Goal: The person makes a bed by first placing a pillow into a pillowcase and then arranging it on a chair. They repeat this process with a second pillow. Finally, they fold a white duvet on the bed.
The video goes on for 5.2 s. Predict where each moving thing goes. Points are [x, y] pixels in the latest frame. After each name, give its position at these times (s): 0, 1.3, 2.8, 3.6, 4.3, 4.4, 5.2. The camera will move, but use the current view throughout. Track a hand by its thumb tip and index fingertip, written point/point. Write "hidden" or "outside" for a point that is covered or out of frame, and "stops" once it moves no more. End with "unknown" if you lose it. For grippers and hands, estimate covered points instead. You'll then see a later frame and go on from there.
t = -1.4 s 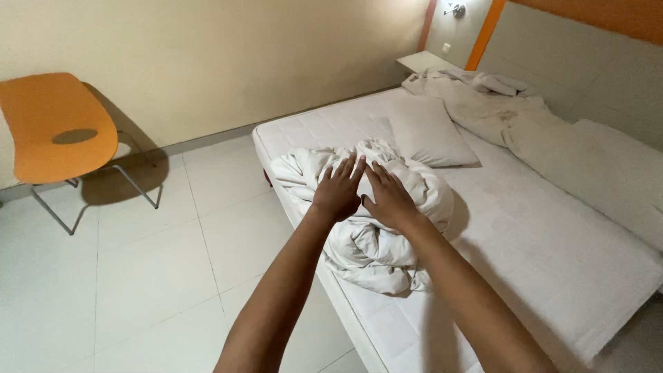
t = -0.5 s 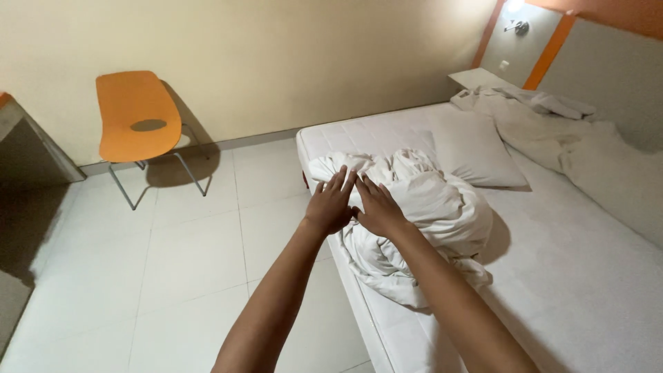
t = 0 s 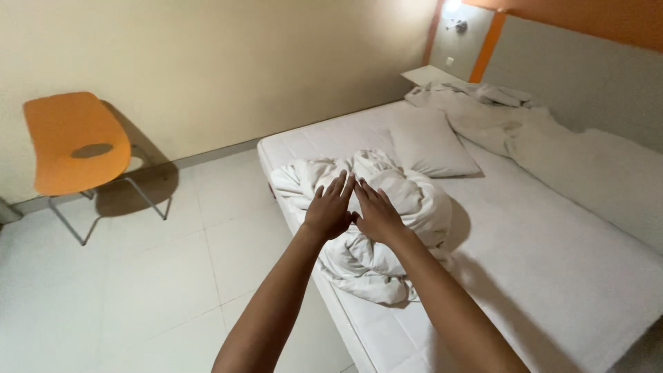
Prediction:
left hand: [353, 217]/[350, 176] [316, 211]/[319, 178] outside outside outside outside outside
right hand: [353, 217]/[356, 182] [317, 209]/[323, 183] outside outside outside outside outside

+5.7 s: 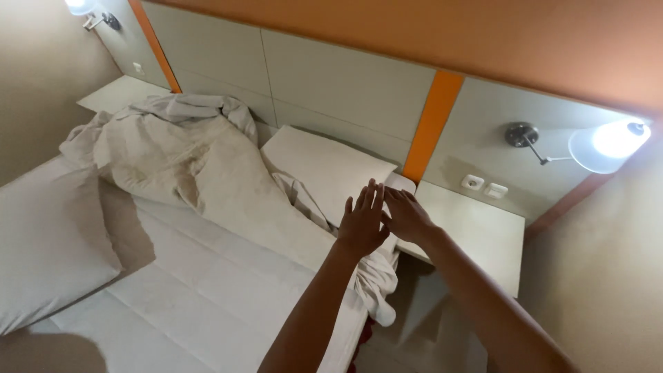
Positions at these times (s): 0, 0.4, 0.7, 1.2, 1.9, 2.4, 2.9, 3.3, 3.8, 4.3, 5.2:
white pillow: [326, 168] [326, 168] [326, 168] [326, 168] [295, 135] [307, 133] [328, 154] [317, 162] [316, 178] [319, 174] [333, 176]
left hand: [385, 226]/[380, 184] [330, 190]/[320, 152] [317, 167]/[302, 139] [331, 169]/[314, 148] [320, 182]/[318, 181] [321, 162]/[318, 163] [355, 204]/[352, 204] [333, 170]/[316, 165] [325, 159]/[305, 150] [324, 153]/[307, 148] [318, 159]/[301, 150]
right hand: [378, 215]/[378, 188] [332, 180]/[328, 155] [315, 164]/[307, 147] [333, 154]/[322, 141] [347, 159]/[334, 144] [354, 160]/[346, 138] [360, 161]/[352, 145] [353, 161]/[348, 146] [340, 156]/[338, 137] [344, 149]/[350, 131] [357, 137]/[369, 138]

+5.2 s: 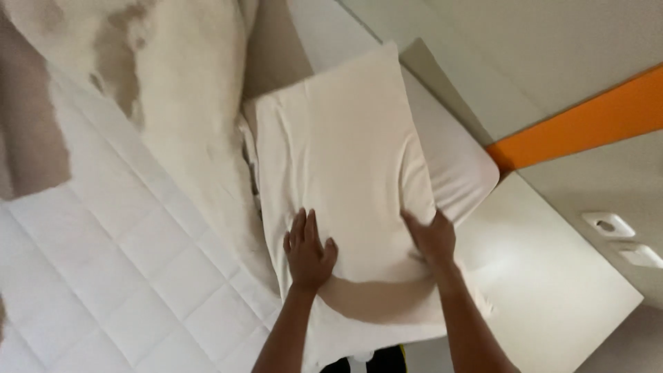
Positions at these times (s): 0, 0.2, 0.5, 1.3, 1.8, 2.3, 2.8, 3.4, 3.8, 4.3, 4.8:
white pillow: [352, 207] [350, 230] [335, 265] outside outside outside outside outside outside outside outside
left hand: [328, 237]/[306, 210] [320, 233]/[308, 206] [311, 263]/[324, 217] outside outside outside outside outside outside outside outside
right hand: [403, 212]/[423, 207] [387, 253]/[402, 240] [354, 315]/[372, 296] outside outside outside outside outside outside outside outside

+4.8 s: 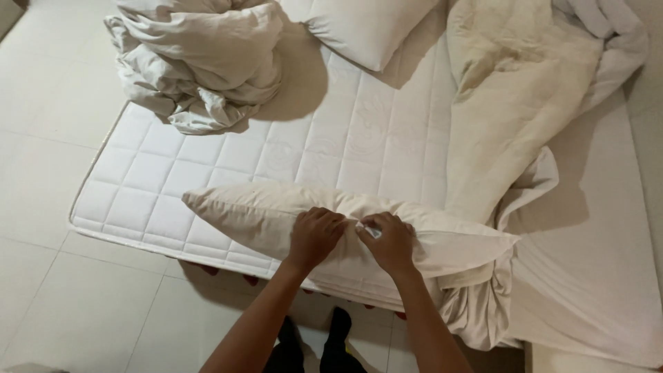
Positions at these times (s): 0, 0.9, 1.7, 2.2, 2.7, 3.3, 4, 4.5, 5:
white pillow: [347, 233] [367, 230] [336, 243] [149, 219] [148, 189] [153, 167] [145, 177] [28, 131] [39, 125]
left hand: [344, 225]/[342, 220] [342, 228]/[334, 204] [303, 210]/[299, 215] [84, 196]/[85, 202] [111, 182]/[109, 180] [125, 159]/[114, 152] [101, 151]/[102, 157] outside [9, 127]/[12, 124]
right hand: [355, 230]/[363, 224] [380, 236]/[393, 211] [369, 219]/[371, 209] [186, 188]/[180, 174] [172, 175]/[174, 158] [176, 151]/[175, 137] [174, 142]/[179, 141] [77, 108]/[73, 104] [63, 119]/[69, 116]

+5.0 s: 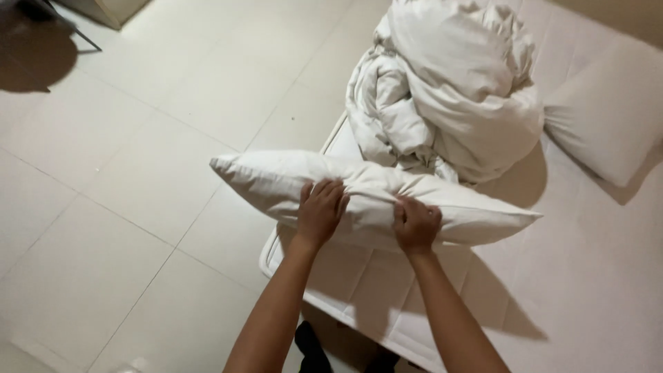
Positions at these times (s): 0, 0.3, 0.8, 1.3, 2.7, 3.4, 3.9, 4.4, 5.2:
white pillow: [371, 202] [371, 197] [367, 192] [355, 187] [299, 187] [314, 201] [315, 208] stops
left hand: [346, 199]/[342, 191] [348, 198]/[345, 180] [342, 187]/[338, 169] [334, 171]/[331, 171] [296, 155]/[302, 155] [316, 187]/[319, 185] [319, 190]/[324, 189] [324, 191]/[329, 189] [318, 196]/[323, 193]
right hand: [399, 203]/[399, 198] [396, 201]/[396, 190] [389, 189]/[390, 178] [390, 176]/[391, 167] [314, 214]/[318, 210] [323, 220]/[329, 216] [325, 224]/[331, 218] [324, 215]/[333, 214] [325, 199]/[326, 203]

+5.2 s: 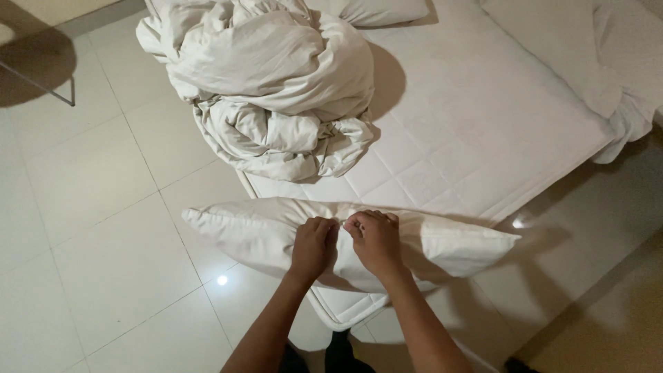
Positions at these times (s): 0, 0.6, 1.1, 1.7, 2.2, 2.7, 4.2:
white pillow: [348, 242] [373, 245] [379, 247] [369, 244] [355, 237] [353, 234] outside
left hand: [335, 229]/[335, 224] [380, 238]/[379, 227] [383, 235]/[384, 233] [342, 231]/[336, 218] [340, 233]/[328, 213] [336, 223]/[334, 211] outside
right hand: [346, 225]/[349, 227] [422, 243]/[421, 231] [425, 235]/[426, 235] [394, 236]/[403, 223] [366, 234]/[377, 218] [371, 228]/[372, 211] outside

